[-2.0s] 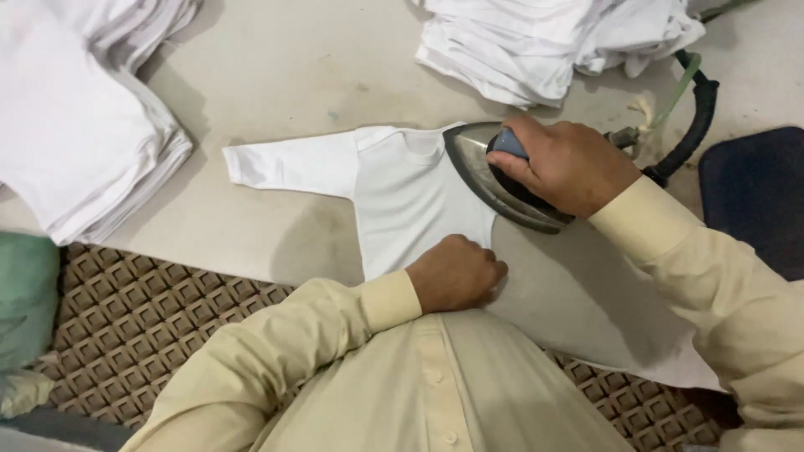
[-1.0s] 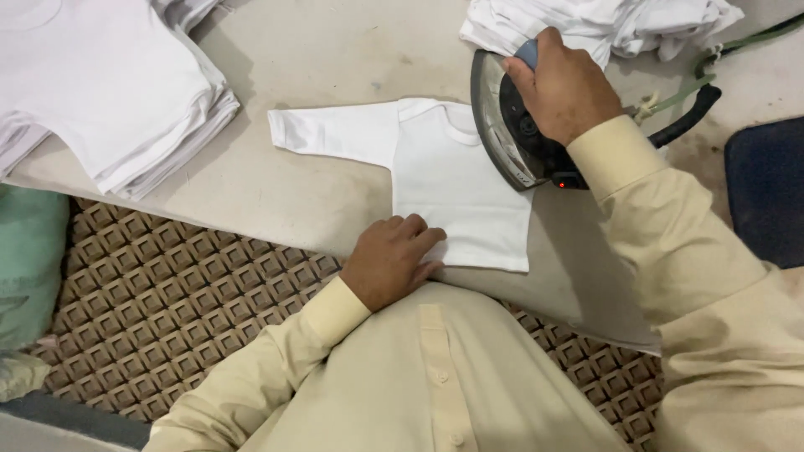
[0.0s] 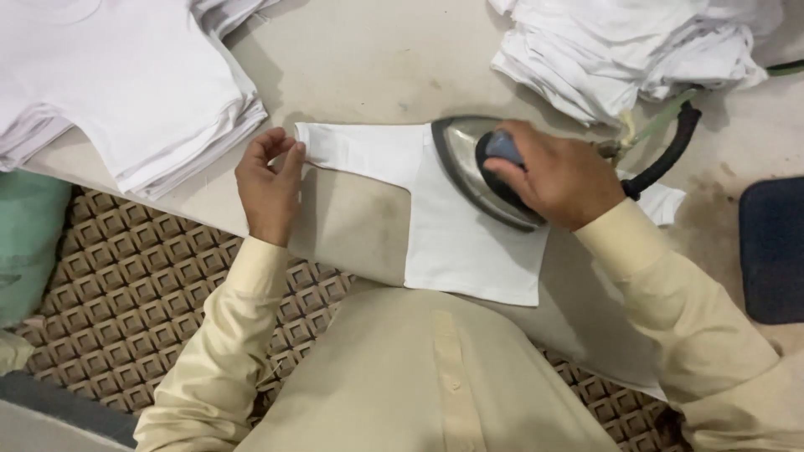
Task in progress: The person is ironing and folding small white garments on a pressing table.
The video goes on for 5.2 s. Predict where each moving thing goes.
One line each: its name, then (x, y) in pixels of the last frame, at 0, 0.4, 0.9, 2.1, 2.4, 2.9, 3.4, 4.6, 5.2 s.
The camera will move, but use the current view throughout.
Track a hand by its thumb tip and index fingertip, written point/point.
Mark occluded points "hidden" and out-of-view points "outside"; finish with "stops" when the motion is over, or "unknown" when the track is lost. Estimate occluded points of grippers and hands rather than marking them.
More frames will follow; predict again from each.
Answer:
steam iron: (509, 173) (474, 131) (356, 149) (438, 191) (487, 311) (610, 348) (796, 274) hidden hidden
white long-sleeved baby shirt: (475, 226) (477, 221) (468, 224) (477, 220) (477, 220) (477, 220) (477, 220) (97, 43) (110, 48)
left hand: (304, 148)/(285, 133) (303, 155)/(298, 135) (271, 157)/(264, 140) (294, 158)/(260, 141) (333, 179)/(322, 164) (476, 255)/(463, 195) (344, 142)/(309, 119) outside (108, 168)/(95, 160)
right hand: (499, 156)/(510, 123) (463, 140)/(469, 107) (329, 158)/(332, 127) (428, 123)/(456, 125) (466, 310)/(478, 273) (622, 305)/(616, 298) outside (213, 10)/outside (235, 80)/(243, 75)

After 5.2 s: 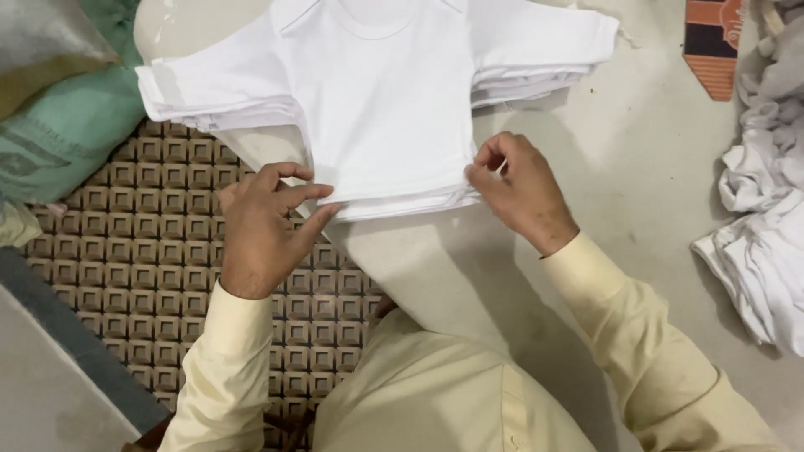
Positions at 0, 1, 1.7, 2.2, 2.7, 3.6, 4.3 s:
white long-sleeved baby shirt: hidden outside outside (734, 404) outside outside outside
left hand: (334, 205)/(326, 193) (497, 381)/(497, 355) (648, 429)/(657, 411) (625, 384)/(638, 373) outside/(613, 440) outside (713, 451)/(744, 441)
right hand: (475, 168)/(482, 165) outside (801, 320)/outside outside/(672, 448) outside outside outside

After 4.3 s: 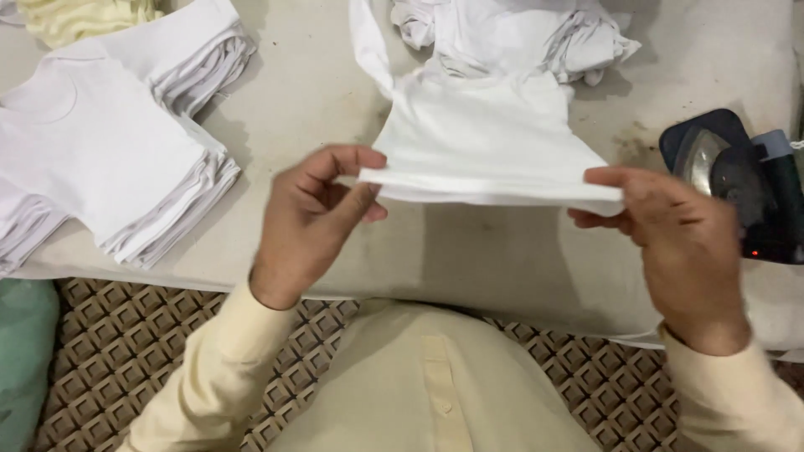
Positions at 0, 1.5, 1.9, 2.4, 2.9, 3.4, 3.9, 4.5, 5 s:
white long-sleeved baby shirt: (484, 132) (457, 218) (458, 216) (454, 217) (452, 212) (451, 221) (449, 211) (449, 222) (463, 220)
left hand: (375, 188)/(380, 166) (303, 164)/(300, 169) (332, 182)/(314, 178) (326, 186)/(314, 190) (332, 179)/(320, 179) (300, 191)/(287, 187) (372, 191)/(351, 151) (439, 292)/(440, 255) (482, 160)/(480, 160)
right hand: (624, 190)/(591, 181) (433, 169)/(441, 167) (427, 144)/(430, 143) (432, 169)/(411, 157) (417, 175)/(409, 158) (406, 198)/(397, 166) (398, 280)/(405, 267) (495, 292)/(502, 290) (623, 168)/(641, 154)

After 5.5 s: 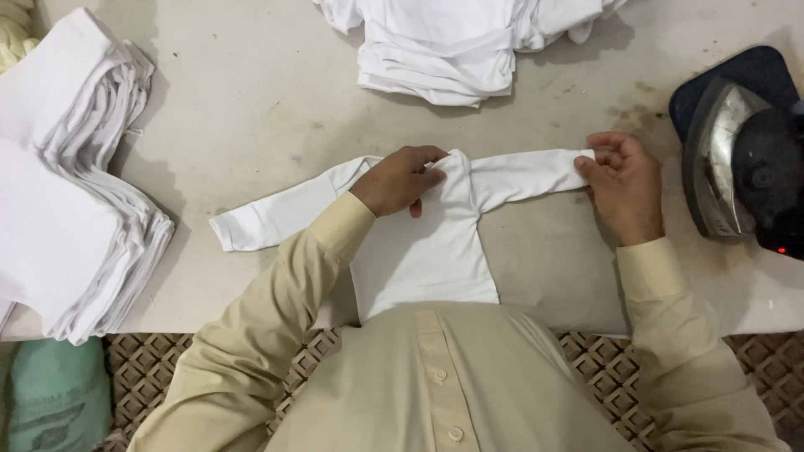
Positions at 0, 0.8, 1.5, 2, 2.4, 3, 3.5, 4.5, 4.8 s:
steam iron: (747, 169) (747, 169) (747, 169) (747, 169) (747, 169) (747, 169) (747, 169) (511, 182) (499, 172)
white long-sleeved baby shirt: (421, 239) (426, 232) (428, 230) (430, 228) (430, 224) (426, 229) (423, 230) (415, 233) (412, 235)
left hand: (439, 170)/(446, 177) (454, 153)/(437, 153) (454, 161)/(451, 143) (447, 143)/(426, 148) (461, 173)/(480, 150) (501, 204)/(478, 146) (502, 206)/(480, 147) (234, 217)/(209, 224) (204, 228)/(209, 245)
right hand: (582, 158)/(589, 144) (611, 168)/(606, 152) (613, 167)/(607, 152) (615, 169)/(608, 155) (604, 170)/(605, 155) (540, 189)/(571, 146) (488, 298)/(499, 304) (474, 192)/(469, 156) (454, 179)/(453, 146)

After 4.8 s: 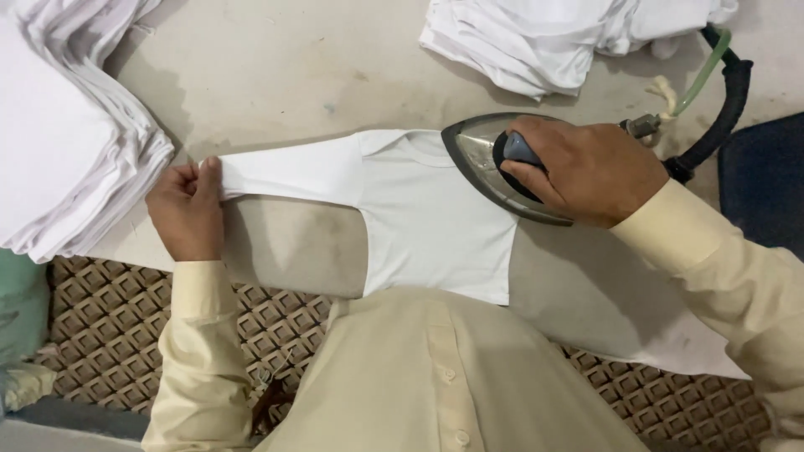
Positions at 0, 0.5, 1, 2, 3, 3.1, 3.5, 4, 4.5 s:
steam iron: (534, 169) (494, 156) (417, 157) (243, 210) (447, 315) (479, 302) (529, 236) (598, 226) (602, 214)
left hand: (213, 158)/(215, 179) (235, 185)/(226, 169) (220, 197)/(215, 169) (165, 209)/(147, 195) (270, 211)/(240, 198) (351, 229)/(342, 206) (429, 256)/(403, 197) (472, 153)/(458, 146) (472, 126)/(467, 103)
right hand: (512, 169)/(517, 134) (478, 143)/(491, 116) (402, 178)/(396, 140) (196, 201)/(215, 173) (427, 339)/(425, 294) (461, 294)/(481, 254) (536, 180)/(573, 165) (611, 167)/(652, 158) (608, 170)/(641, 158)

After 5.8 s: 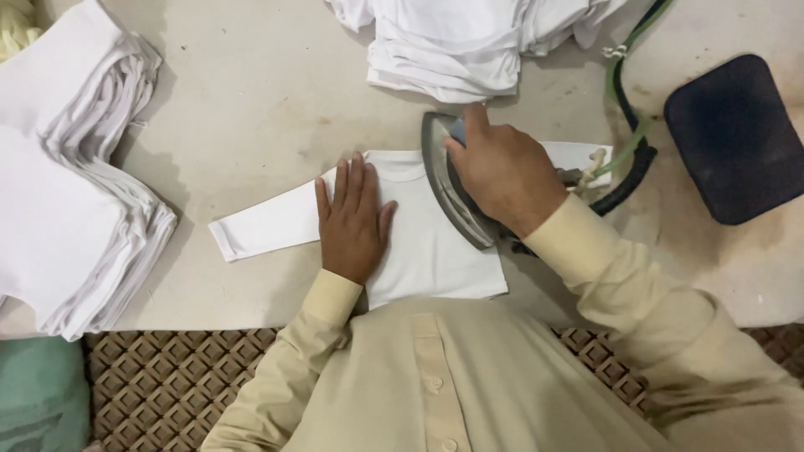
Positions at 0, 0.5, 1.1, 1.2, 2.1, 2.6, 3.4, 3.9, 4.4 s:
steam iron: (480, 182) (576, 258) (730, 167) stops
white long-sleeved baby shirt: (421, 226) (421, 226) (426, 221) (422, 222) (51, 194) (1, 214) stops
bundle of crumpled white shirts: (462, 44) (462, 44) (462, 44) (462, 44) (462, 44) (462, 44) (462, 44) (473, 13) (413, 94)
left hand: (387, 196)/(374, 165) (426, 257)/(393, 208) (232, 212)/(223, 217) (185, 222)/(186, 228) outside (81, 306)/(72, 284) (387, 227)/(387, 210) (341, 89)/(331, 79) (417, 145)/(379, 128)
right hand: (452, 145)/(474, 126) (572, 209)/(566, 213) (625, 121)/(587, 111) (514, 160)/(501, 125) (198, 182)/(175, 152) (427, 175)/(425, 166) (443, 161)/(448, 152) (449, 115)/(451, 118) (483, 153)/(506, 133)

